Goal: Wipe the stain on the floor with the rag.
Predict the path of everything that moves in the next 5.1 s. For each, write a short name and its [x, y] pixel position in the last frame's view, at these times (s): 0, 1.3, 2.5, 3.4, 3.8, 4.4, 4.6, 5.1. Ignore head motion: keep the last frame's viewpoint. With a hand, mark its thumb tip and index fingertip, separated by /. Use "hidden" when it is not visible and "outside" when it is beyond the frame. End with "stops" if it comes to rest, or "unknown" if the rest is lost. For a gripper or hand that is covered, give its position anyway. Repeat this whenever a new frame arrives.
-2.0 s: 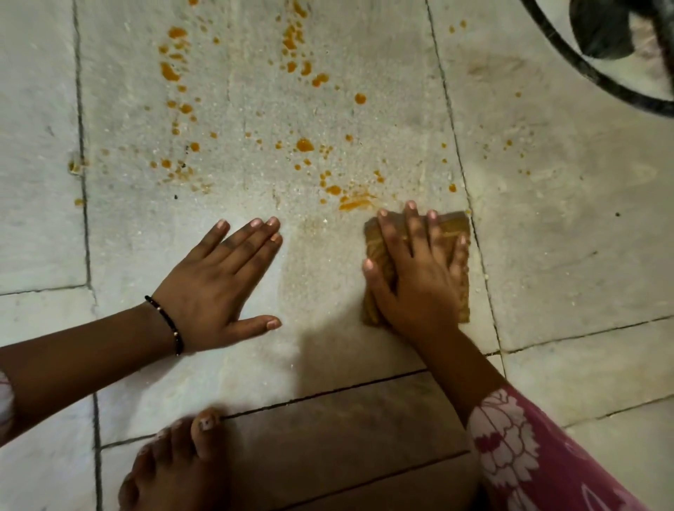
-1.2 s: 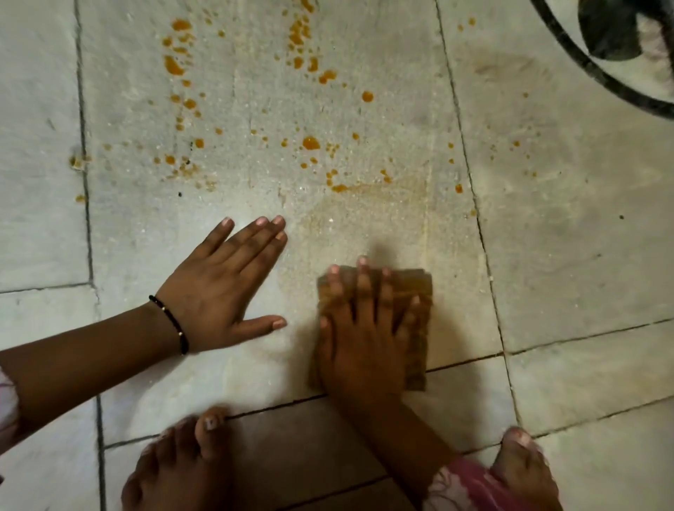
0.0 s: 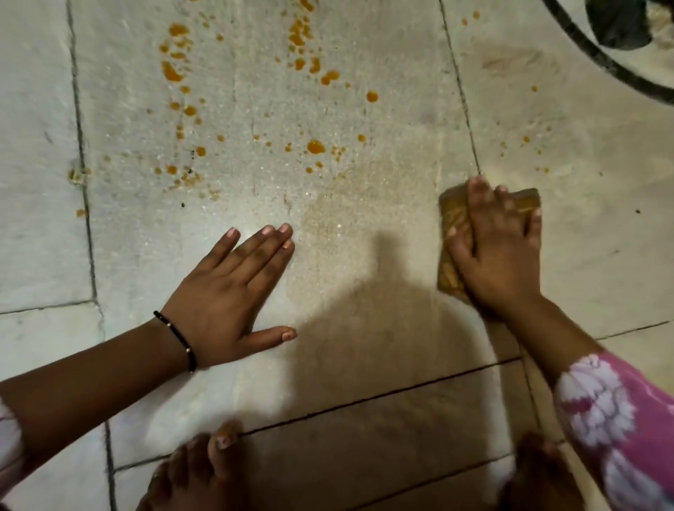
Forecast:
mustard-brown patterned rag: [490, 244] [434, 239] [303, 220] [340, 188] [232, 151] [113, 176] [220, 97] [150, 141]
left hand: [296, 327]/[285, 244] [297, 329]/[287, 244] [180, 287]/[141, 214] [165, 281]/[96, 203] [143, 273]/[87, 202] [55, 265]/outside [74, 269]/outside [88, 269]/[36, 220]
right hand: [451, 230]/[471, 181] [391, 240]/[399, 189] [251, 241]/[246, 188] [289, 196]/[288, 145] [177, 163]/[158, 118] [44, 207]/outside [163, 114]/[148, 70] [94, 162]/[62, 120]

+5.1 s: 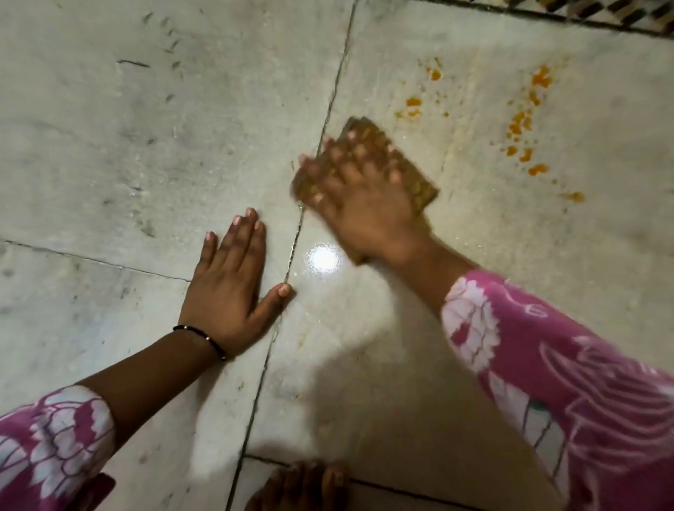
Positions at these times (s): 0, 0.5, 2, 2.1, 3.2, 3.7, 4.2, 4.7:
mustard-brown patterned rag: [363, 188] [389, 286] [489, 257] [537, 228] [466, 348] [573, 331] [601, 206] [526, 183]
left hand: [289, 279]/[262, 225] [292, 280]/[261, 223] [395, 252]/[389, 195] stops
right hand: [319, 194]/[309, 156] [338, 302]/[333, 256] [437, 254]/[448, 207] [486, 221]/[500, 179] [413, 350]/[425, 295] [522, 307]/[558, 267] [565, 183]/[584, 149] [491, 170]/[503, 132]

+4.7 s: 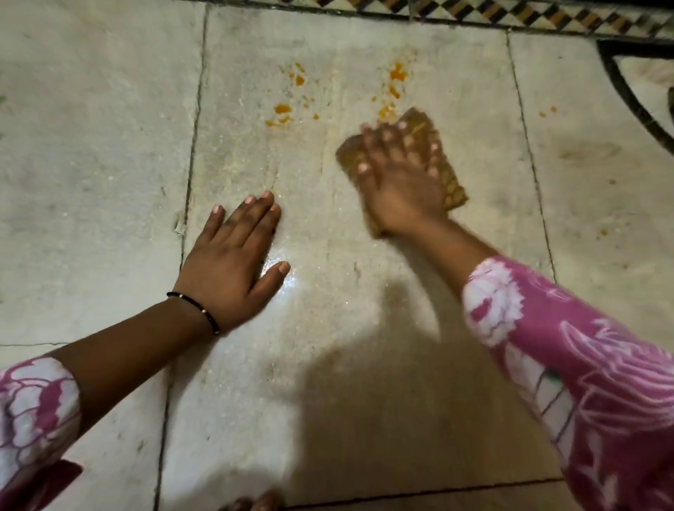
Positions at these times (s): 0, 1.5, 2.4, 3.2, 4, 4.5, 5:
mustard-brown patterned rag: [401, 172] [408, 213] [259, 243] [284, 131] [303, 78] [336, 186] [476, 243]
left hand: [285, 261]/[274, 209] [286, 259]/[271, 207] [172, 161]/[124, 126] [254, 213]/[204, 149] [253, 212]/[204, 149] [254, 210]/[205, 148] [266, 210]/[218, 146]
right hand: [367, 165]/[371, 127] [362, 204]/[371, 165] [219, 276]/[202, 243] [245, 139]/[233, 99] [263, 69]/[265, 36] [291, 191]/[290, 147] [437, 228]/[463, 190]

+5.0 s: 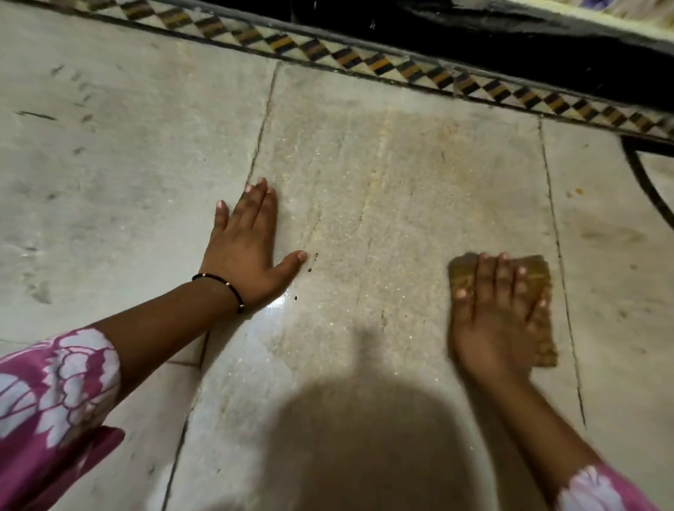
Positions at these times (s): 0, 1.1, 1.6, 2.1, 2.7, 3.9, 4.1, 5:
mustard-brown patterned rag: [502, 310] [378, 137] [435, 153] [510, 195] [543, 237] [601, 293] [556, 351] outside
left hand: [307, 250]/[272, 185] [338, 231]/[325, 185] [419, 188]/[398, 135] [446, 198]/[417, 149] [444, 202]/[415, 154] [486, 248]/[451, 192] [507, 285]/[469, 243] [520, 302]/[478, 251]
right hand: [466, 290]/[492, 256] [343, 129]/[348, 97] [401, 147]/[405, 112] [473, 198]/[479, 167] [504, 228]/[523, 202] [566, 292]/[574, 252] [515, 366]/[510, 316] [627, 330]/[634, 287]

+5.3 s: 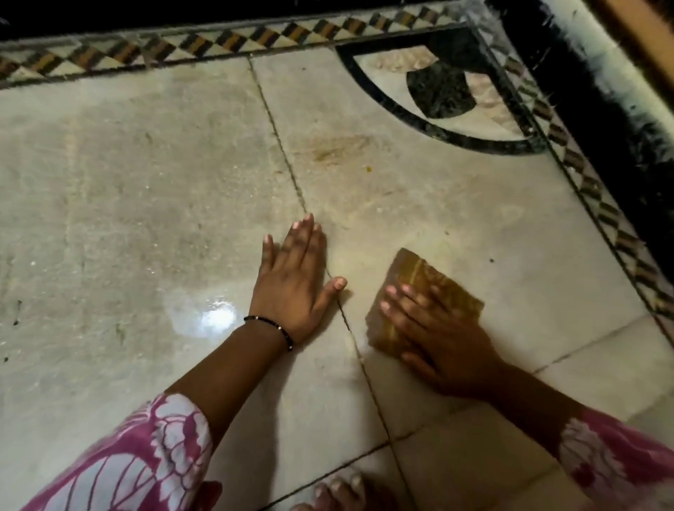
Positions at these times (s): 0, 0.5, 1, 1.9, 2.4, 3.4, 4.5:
mustard-brown patterned rag: [423, 308] [406, 239] [434, 220] [355, 191] [361, 141] [390, 185] [393, 222]
left hand: [340, 274]/[317, 224] [346, 278]/[320, 228] [346, 275]/[320, 228] [334, 260]/[292, 225] [336, 263]/[285, 227] [335, 266]/[283, 228] [333, 268]/[285, 228]
right hand: [399, 350]/[384, 302] [370, 257]/[367, 215] [406, 199]/[415, 168] [331, 209]/[329, 164] [328, 146]/[333, 117] [377, 200]/[362, 177] [377, 250]/[359, 221]

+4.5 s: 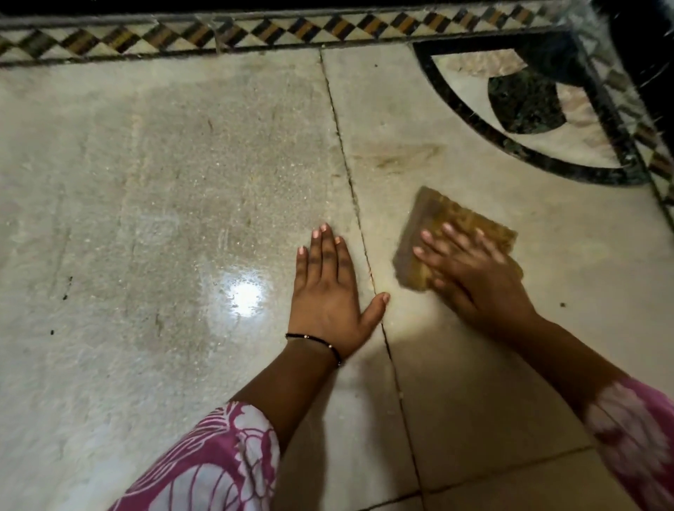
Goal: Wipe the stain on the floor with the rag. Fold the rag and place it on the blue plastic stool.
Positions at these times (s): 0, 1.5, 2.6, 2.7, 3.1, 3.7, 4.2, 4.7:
mustard-brown patterned rag: [457, 248] [385, 228] hidden hidden hidden hidden hidden hidden
left hand: [383, 288]/[335, 237] [221, 355]/[200, 247] unknown
right hand: [434, 276]/[417, 240] [371, 268]/[374, 229] unknown

